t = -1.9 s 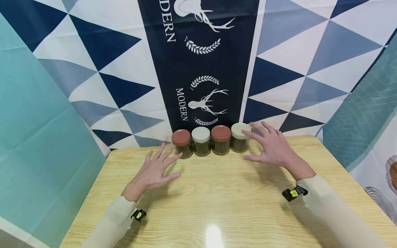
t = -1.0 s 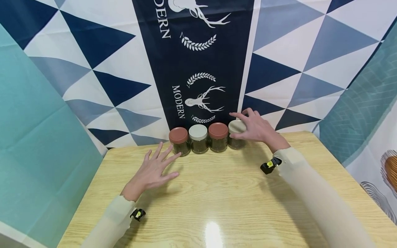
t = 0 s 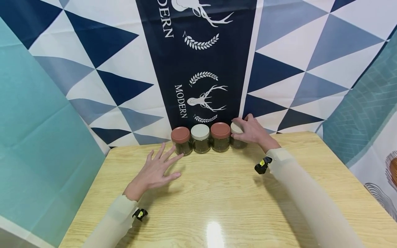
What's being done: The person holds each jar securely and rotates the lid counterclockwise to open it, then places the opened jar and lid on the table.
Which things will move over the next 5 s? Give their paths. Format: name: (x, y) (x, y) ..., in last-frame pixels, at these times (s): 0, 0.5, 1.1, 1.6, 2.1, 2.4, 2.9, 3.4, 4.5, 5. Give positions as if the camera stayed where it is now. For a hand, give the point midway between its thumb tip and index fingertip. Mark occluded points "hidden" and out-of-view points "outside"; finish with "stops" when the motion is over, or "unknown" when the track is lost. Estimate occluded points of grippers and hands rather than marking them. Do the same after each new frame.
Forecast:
clear jar with dark contents: (239, 139) (239, 139) (239, 137) (239, 132) (240, 130) (241, 131) (240, 134) (236, 139) (219, 154) (216, 155)
beige jar lid: (239, 127) (239, 127) (239, 125) (241, 121) (243, 119) (245, 121) (247, 126) (245, 132) (228, 149) (227, 149)
left hand: (187, 164) (186, 164) (188, 164) (188, 164) (188, 164) (188, 165) (187, 164) (188, 163) (189, 162) (191, 153)
right hand: (239, 128) (239, 128) (240, 125) (241, 121) (243, 119) (246, 120) (247, 125) (244, 130) (227, 147) (225, 148)

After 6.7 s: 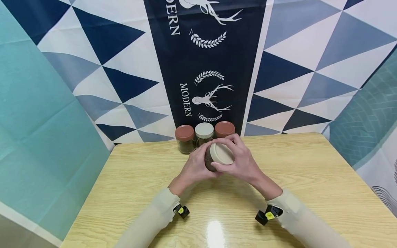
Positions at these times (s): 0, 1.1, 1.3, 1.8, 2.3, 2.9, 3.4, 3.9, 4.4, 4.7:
right hand: (220, 153) (222, 149) (220, 153) (220, 161) (222, 149) (221, 153) (223, 161) (221, 152) (222, 156) (221, 160)

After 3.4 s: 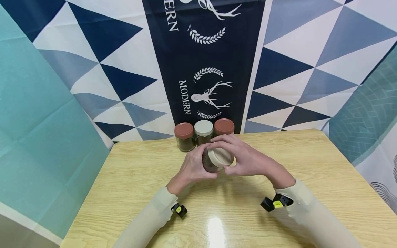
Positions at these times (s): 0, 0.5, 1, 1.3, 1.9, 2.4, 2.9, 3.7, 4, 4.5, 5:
right hand: (223, 158) (221, 150) (221, 154) (220, 157) (220, 155) (221, 155) (221, 160) (219, 149) (219, 155) (220, 158) (221, 162)

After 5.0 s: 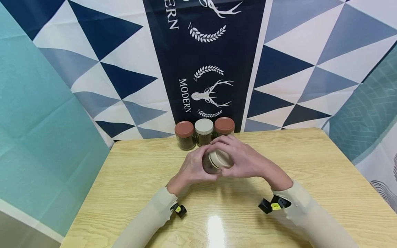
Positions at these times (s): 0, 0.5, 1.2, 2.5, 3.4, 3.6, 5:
clear jar with dark contents: (213, 161) (212, 159) (212, 159) (212, 159) (212, 159) (212, 158) (206, 148)
beige jar lid: (223, 158) (232, 154) (243, 152) (239, 169) stops
left hand: (222, 160) (219, 160) (219, 160) (219, 161) (220, 161) (220, 159) (217, 149)
right hand: (222, 161) (232, 156) (244, 153) (242, 173) (240, 172) (240, 171) (241, 168)

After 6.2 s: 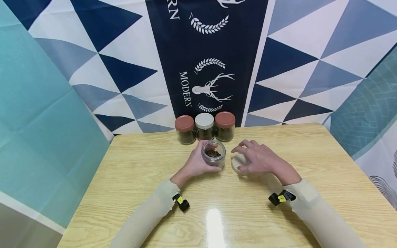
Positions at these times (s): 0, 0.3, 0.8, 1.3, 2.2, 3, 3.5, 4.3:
left hand: (224, 156) (225, 157) (224, 158) (218, 149) (212, 141) (191, 138) (191, 141) (192, 144)
right hand: (242, 161) (241, 161) (241, 160) (242, 159) (241, 149) (246, 143) (242, 129) (231, 113)

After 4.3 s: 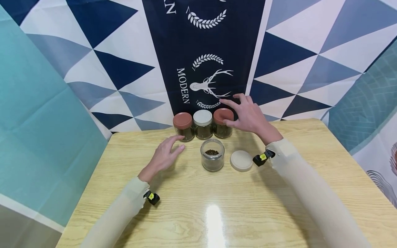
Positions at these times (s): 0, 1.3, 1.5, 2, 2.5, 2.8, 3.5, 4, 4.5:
jar with red lid: (223, 123) (223, 123) (223, 123) (222, 124) (222, 124) (222, 124) (224, 120) (224, 113) (225, 110)
right hand: (229, 110) (223, 116) (222, 118) (221, 118) (221, 118) (222, 118) (223, 114) (224, 106) (225, 103)

